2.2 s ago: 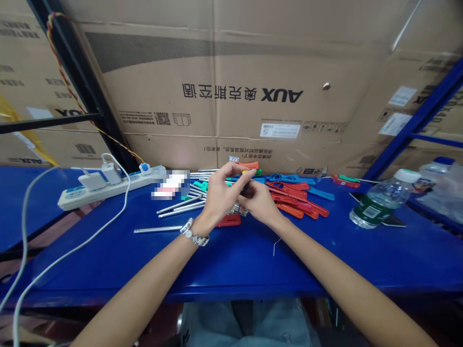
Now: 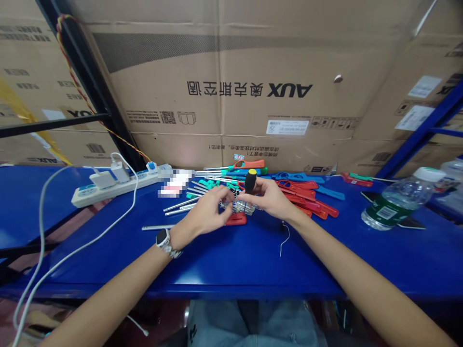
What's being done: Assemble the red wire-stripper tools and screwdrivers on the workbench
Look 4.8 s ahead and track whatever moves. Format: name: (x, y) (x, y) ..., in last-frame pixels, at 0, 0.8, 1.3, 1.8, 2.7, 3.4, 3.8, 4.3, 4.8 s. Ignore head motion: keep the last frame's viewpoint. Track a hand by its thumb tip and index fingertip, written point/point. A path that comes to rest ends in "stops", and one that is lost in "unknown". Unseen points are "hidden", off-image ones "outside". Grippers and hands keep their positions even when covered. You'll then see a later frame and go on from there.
black and yellow screwdriver: (248, 190) (248, 191) (249, 190) (250, 189) (264, 202) (266, 207) stops
assembled red long-nozzle lighter: (226, 221) (225, 221) (226, 220) (227, 220) (223, 222) (237, 165) (237, 166) (241, 165) (241, 165)
left hand: (240, 203)/(237, 202) (244, 225)/(242, 215) (243, 225)/(237, 218) (243, 225)/(237, 218) (229, 228)/(225, 221) (229, 168)/(233, 165) (228, 169)/(233, 166) (239, 187)/(240, 186) (229, 186)/(230, 188)
right hand: (237, 197)/(244, 194) (235, 196)/(247, 189) (235, 195)/(245, 192) (237, 195)/(246, 194) (257, 196)/(266, 201) (250, 170)/(251, 167) (249, 168)/(250, 164) (261, 198)/(261, 200) (256, 188)/(253, 190)

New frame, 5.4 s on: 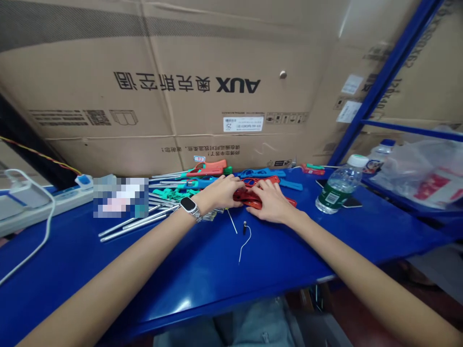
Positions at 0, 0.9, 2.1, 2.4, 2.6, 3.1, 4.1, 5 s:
bunch of red plastic shells: (255, 196) (258, 190) (257, 200) (260, 187) (258, 185) (260, 189) (262, 200) (262, 200)
red lighter half shell, open inner side: hidden hidden hidden hidden hidden (239, 191) (185, 244) (185, 244)
left hand: (241, 202)/(243, 193) (239, 188)/(237, 188) (245, 207)/(242, 195) (246, 183)/(240, 179) (248, 183)/(242, 175) (234, 199)/(229, 187) (176, 206)/(177, 203) (147, 214)/(152, 209)
right hand: (248, 207)/(249, 195) (256, 194)/(253, 189) (254, 208)/(245, 188) (271, 190)/(263, 179) (264, 188)/(261, 182) (261, 183)/(258, 183) (218, 183)/(216, 180) (188, 213)/(192, 212)

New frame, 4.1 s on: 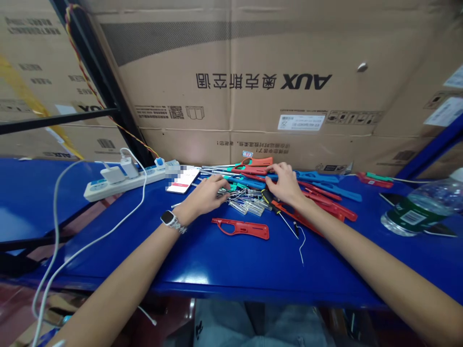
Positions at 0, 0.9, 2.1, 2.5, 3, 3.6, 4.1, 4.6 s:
metal nozzle tube with wired fuel unit: hidden (209, 196) (216, 200) (216, 201) (217, 202) stops
left hand: (228, 194)/(229, 191) (203, 196)/(206, 193) (213, 206)/(211, 212) (218, 206)/(213, 215) (215, 209)/(220, 215) (230, 198)/(213, 216) (229, 203)/(226, 203) (227, 206)/(230, 205)
right hand: (266, 179)/(264, 175) (239, 202)/(242, 201) (249, 212)/(247, 209) (257, 222)/(247, 205) (243, 212)/(244, 206) (247, 206)/(248, 204) (250, 215)/(250, 211) (249, 218)/(249, 210)

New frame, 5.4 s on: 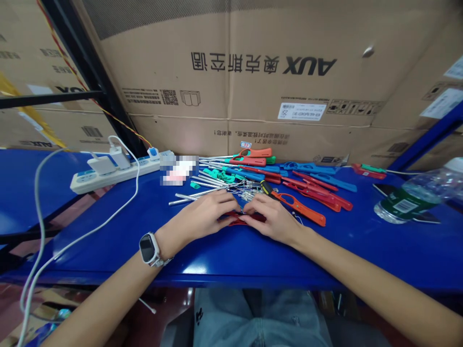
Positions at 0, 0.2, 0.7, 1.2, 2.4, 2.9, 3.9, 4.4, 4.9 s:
metal nozzle tube with wired fuel unit: (225, 204) (227, 206) (232, 211) (190, 212) (192, 212) (190, 215) (206, 210) (207, 209) (201, 213)
left hand: (237, 216)/(238, 217) (237, 214)/(238, 220) (234, 218)/(236, 225) (237, 217)/(231, 228) (238, 224)/(240, 226) (239, 224)/(241, 224) (221, 212)/(228, 201) (210, 212)/(225, 208) (215, 213)/(227, 211)
right hand: (242, 217)/(245, 216) (242, 220)/(244, 219) (248, 225)/(242, 220) (249, 222)/(247, 222) (252, 203)/(251, 203) (263, 222)/(247, 216) (262, 219)/(247, 214) stops

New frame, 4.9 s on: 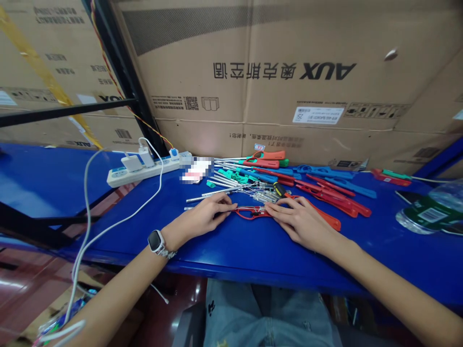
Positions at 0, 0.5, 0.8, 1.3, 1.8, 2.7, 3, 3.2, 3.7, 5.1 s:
metal nozzle tube with wired fuel unit: (217, 209) (211, 207) (207, 206) (226, 206) (224, 206) (230, 204) stops
red lighter cover shell: hidden hidden hidden hidden hidden (267, 165) (264, 190) (264, 189) (278, 178) hidden
left hand: (230, 210)/(241, 210) (230, 210)/(237, 212) (229, 209)/(240, 210) (225, 207)/(238, 202) (223, 209)/(235, 199) (255, 169)/(258, 167) (248, 183)/(251, 183) (246, 183)/(250, 181) (235, 178)/(237, 180) (255, 190)/(258, 187)
right hand: (277, 218)/(260, 209) (277, 219)/(260, 209) (277, 219)/(260, 209) (276, 218)/(262, 209) (277, 217)/(264, 206) (277, 172)/(270, 167) (269, 196)/(260, 185) (268, 195)/(261, 184) (275, 181)/(274, 177) (255, 182)/(254, 190)

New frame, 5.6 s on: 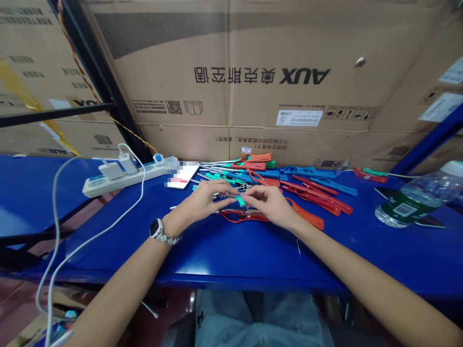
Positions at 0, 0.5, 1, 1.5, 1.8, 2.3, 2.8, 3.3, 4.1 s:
small green plastic trigger: (240, 200) (233, 213) (234, 214) (238, 216) (238, 215) (239, 212) stops
left hand: (238, 200)/(239, 198) (229, 210)/(235, 211) (228, 210)/(236, 213) (233, 213)/(238, 214) (232, 213)/(237, 216) (231, 217)/(233, 225) (232, 213)/(234, 223) (230, 214)/(234, 222) (230, 215)/(234, 219)
right hand: (241, 198)/(242, 201) (247, 209)/(241, 200) (247, 211)/(242, 201) (247, 211)/(244, 205) (236, 216)/(239, 210) (239, 214)/(237, 214) (240, 212)/(240, 214) stops

